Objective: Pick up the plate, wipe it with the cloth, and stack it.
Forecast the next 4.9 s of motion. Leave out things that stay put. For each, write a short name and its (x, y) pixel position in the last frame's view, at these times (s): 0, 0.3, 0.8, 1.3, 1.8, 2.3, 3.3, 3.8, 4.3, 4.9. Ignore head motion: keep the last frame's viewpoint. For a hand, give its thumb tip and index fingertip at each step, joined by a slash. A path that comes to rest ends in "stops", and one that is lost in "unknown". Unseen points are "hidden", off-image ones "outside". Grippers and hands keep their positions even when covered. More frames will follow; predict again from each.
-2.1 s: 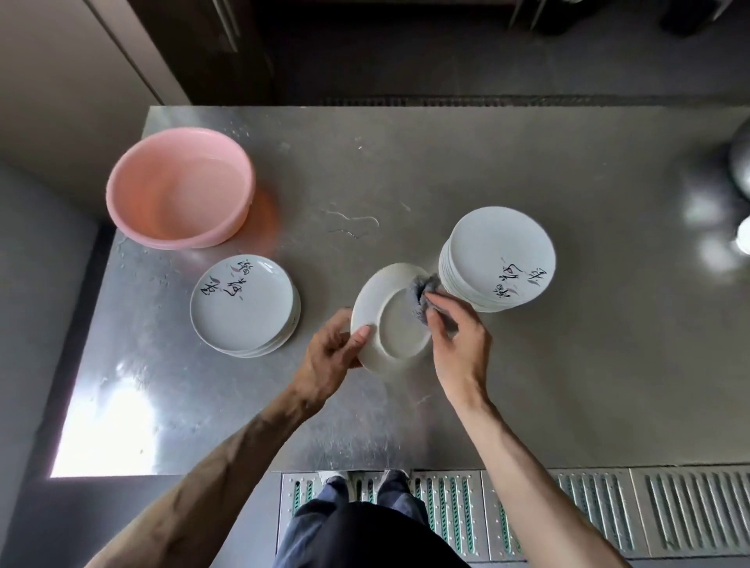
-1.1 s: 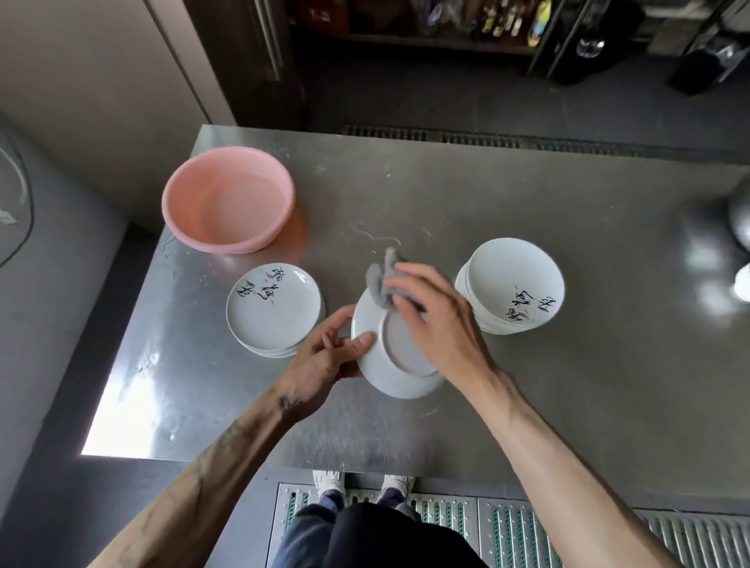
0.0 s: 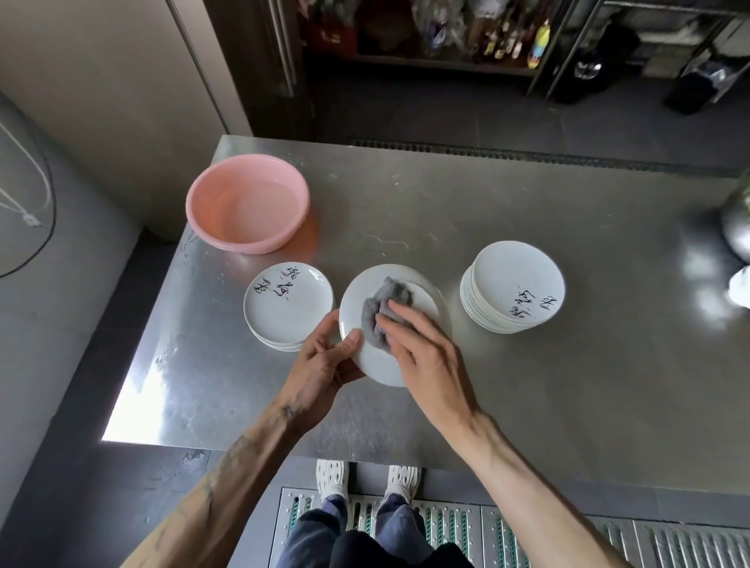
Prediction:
gray cloth: (383, 309) (385, 312) (419, 284) (408, 304) (376, 326) (410, 317) (442, 276) (483, 302) (532, 272) (577, 277)
white plate with calligraphy: (394, 324) (397, 330) (395, 327) (393, 317) (386, 311) (380, 299) (407, 325) (433, 316) (484, 295) (520, 279)
left hand: (364, 331)/(369, 310) (365, 338)/(369, 318) (361, 335)/(366, 311) (364, 325)/(370, 305) (363, 326)/(366, 312) (353, 314)/(354, 295) (374, 326)/(380, 309) (405, 323)/(414, 305) (454, 304)/(463, 295) (504, 303)/(475, 258)
right hand: (397, 336)/(383, 316) (397, 339)/(381, 319) (438, 303)/(425, 281) (412, 326)/(403, 303) (380, 358)/(370, 334) (418, 346)/(412, 318) (448, 285)/(440, 270) (486, 287)/(481, 295) (529, 272)/(532, 278) (573, 293)/(577, 289)

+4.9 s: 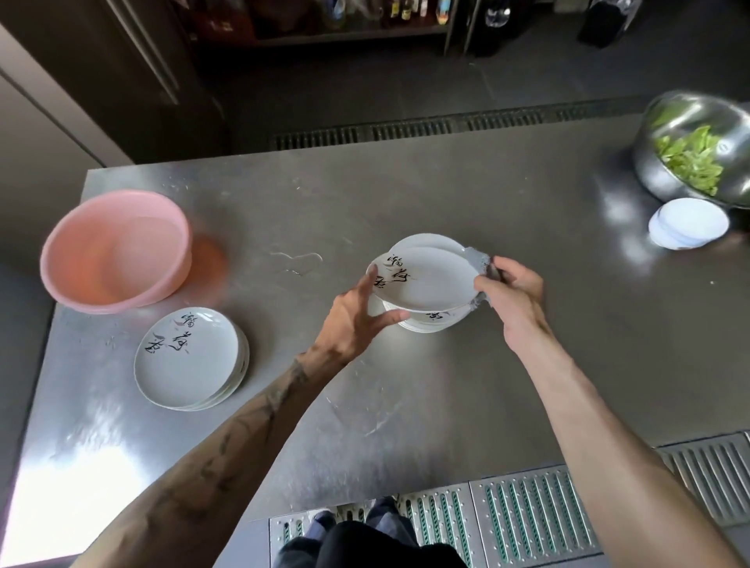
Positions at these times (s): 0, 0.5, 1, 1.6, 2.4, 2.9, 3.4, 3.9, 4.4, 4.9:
gray cloth: (479, 269) (485, 274) (467, 281) (303, 325) (309, 350) (334, 353) (304, 360) (298, 386) (297, 397) (322, 388)
white plate with calligraphy: (186, 357) (186, 357) (186, 357) (196, 353) (282, 368) (335, 383) (336, 378) (335, 379) stops
left hand: (407, 315)/(373, 267) (421, 316)/(378, 258) (416, 321)/(377, 268) (159, 380)/(141, 362) (224, 388)/(235, 359) (309, 405)/(288, 364) (326, 423)/(285, 366) (321, 424)/(282, 366) stops
right hand: (477, 288)/(483, 281) (477, 290)/(479, 262) (472, 286)/(468, 268) (314, 332)/(303, 314) (321, 358)/(310, 342) (337, 372)/(333, 360) (305, 383)/(301, 371) (301, 406)/(288, 380) (311, 419)/(295, 400) (329, 410)/(321, 384)

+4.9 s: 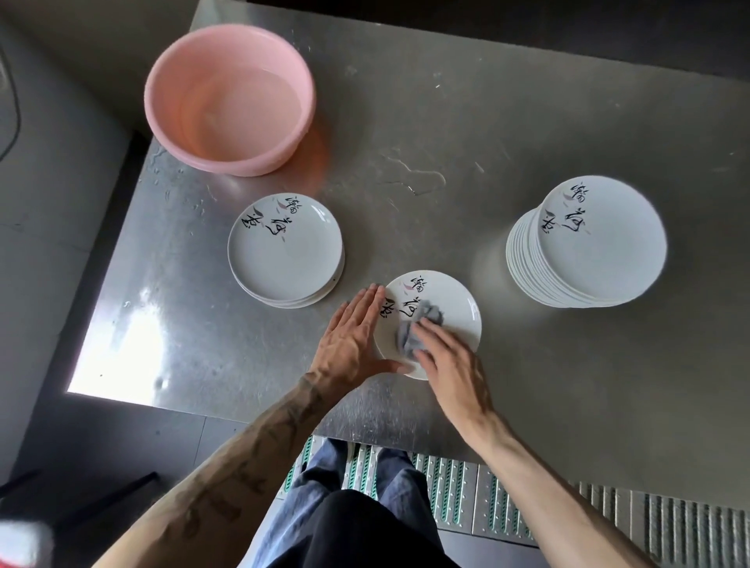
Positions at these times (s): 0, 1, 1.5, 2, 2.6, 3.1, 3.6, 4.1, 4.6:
gray cloth: (417, 328) (414, 344) (430, 289) (456, 337) (450, 304) (460, 336) (469, 348) (509, 344) (451, 285)
white plate with calligraphy: (428, 324) (427, 327) (430, 328) (431, 329) (432, 329) (433, 330) (442, 332) (457, 318) (471, 347)
left hand: (414, 371)/(378, 285) (405, 372)/(377, 284) (402, 371)/(384, 284) (402, 369)/(383, 284) (402, 370)/(383, 284) (402, 371)/(384, 286) (412, 381)/(420, 311) (435, 352)/(447, 327) (440, 338)/(450, 307)
right hand: (420, 354)/(417, 323) (415, 369)/(409, 350) (442, 320)/(427, 299) (467, 369)/(452, 347) (461, 332)/(445, 315) (469, 365)/(453, 349) (471, 373)/(469, 350) (509, 356)/(525, 332) (464, 314)/(448, 287)

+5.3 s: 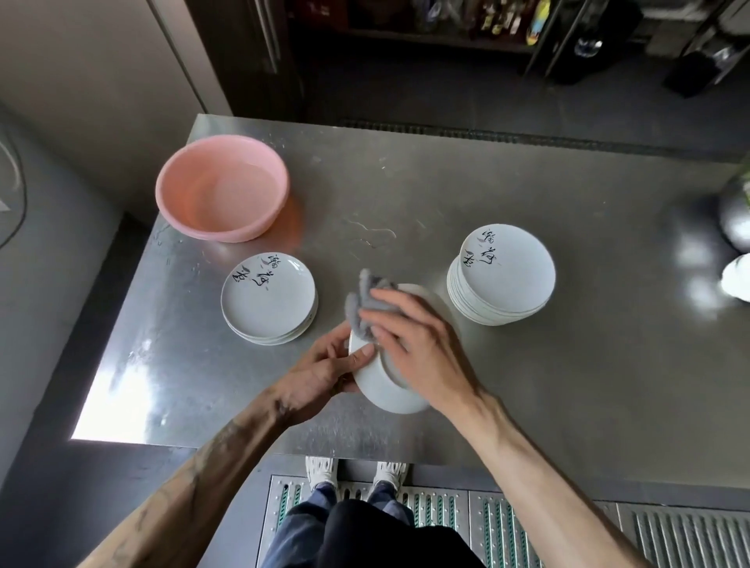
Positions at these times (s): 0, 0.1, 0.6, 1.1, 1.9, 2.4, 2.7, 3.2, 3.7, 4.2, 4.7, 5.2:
gray cloth: (368, 303) (372, 298) (379, 289) (362, 304) (402, 290) (349, 294) (348, 322) (409, 308) (347, 281) (374, 274) (435, 332) (503, 284)
white plate with calligraphy: (402, 348) (400, 345) (392, 324) (381, 315) (363, 301) (365, 302) (360, 303) (358, 295) (375, 327) (380, 331) (395, 328) (446, 292)
left hand: (377, 347)/(385, 324) (376, 346)/(384, 322) (360, 324)/(371, 306) (348, 317)/(360, 298) (331, 307)/(342, 285) (332, 308)/(346, 288) (330, 311)/(343, 293) (325, 305)/(334, 283) (347, 327)/(361, 309) (351, 330)/(364, 312) (377, 343)/(388, 337) (428, 315)/(443, 298)
right hand: (382, 321)/(366, 306) (388, 315)/(373, 298) (393, 316)/(379, 293) (375, 333)/(360, 312) (410, 311)/(403, 287) (363, 320)/(348, 299) (360, 349)/(345, 326) (419, 336)/(414, 307) (361, 301)/(344, 285) (392, 288)/(375, 272) (436, 321)/(432, 318) (496, 282)/(497, 284)

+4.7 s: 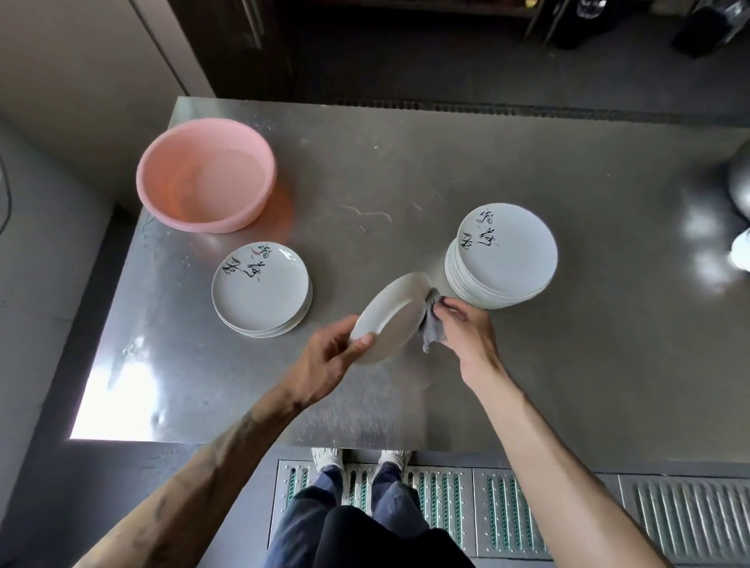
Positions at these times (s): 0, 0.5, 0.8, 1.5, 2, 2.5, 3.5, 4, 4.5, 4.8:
gray cloth: (432, 320) (503, 268) (552, 252) (578, 254) (557, 250) (385, 278) (391, 307) (400, 304) (408, 324) (367, 336)
white plate with calligraphy: (391, 317) (443, 279) (482, 253) (513, 246) stops
white plate with calligraphy: (260, 286) (260, 286) (260, 286) (260, 286) (260, 286) (267, 286) (272, 290) (340, 300) (395, 341) (397, 342)
left hand: (373, 334)/(384, 328) (424, 304)/(440, 285) (452, 289)/(438, 236) (488, 286)/(479, 218) (441, 282)/(421, 242) (237, 313)/(223, 286) (228, 320)/(231, 302) (296, 334)/(302, 304) (354, 363)/(349, 317) (365, 370)/(354, 316)
right hand: (434, 308)/(429, 305) (495, 266)/(497, 268) (539, 258)/(556, 258) (572, 238)/(575, 254) (559, 253)/(558, 239) (386, 278)/(381, 268) (392, 308)/(387, 300) (402, 313)/(398, 298) (406, 344)/(405, 325) (371, 363)/(362, 353)

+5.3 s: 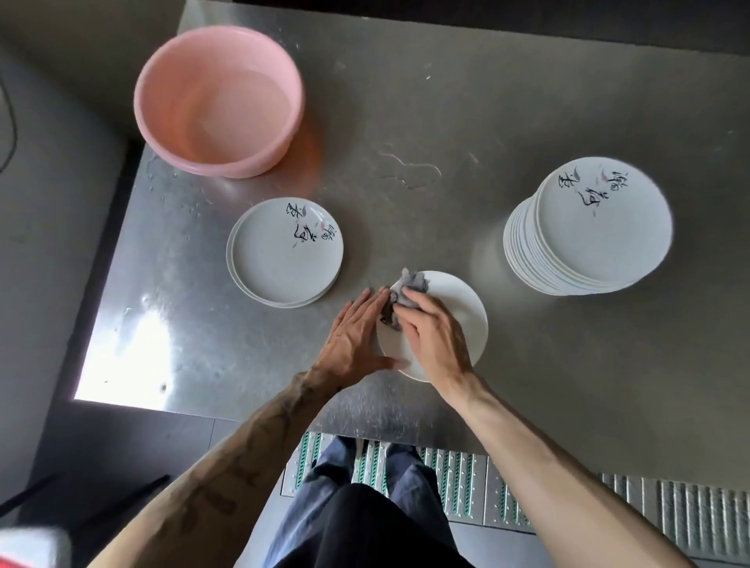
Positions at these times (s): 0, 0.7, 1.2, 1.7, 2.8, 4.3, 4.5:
gray cloth: (404, 294) (424, 320) (423, 335) (421, 342) (463, 320) (473, 308) (467, 356)
left hand: (406, 366)/(381, 291) (407, 364)/(383, 289) (409, 372)/(387, 292) (413, 372)/(402, 292) (405, 371)/(399, 293) (409, 365)/(396, 291) (405, 368)/(391, 289)
right hand: (404, 322)/(396, 309) (424, 347)/(413, 330) (425, 364)/(416, 346) (432, 373)/(418, 356) (470, 355)/(454, 334) (475, 335)/(466, 317) (469, 376)/(464, 356)

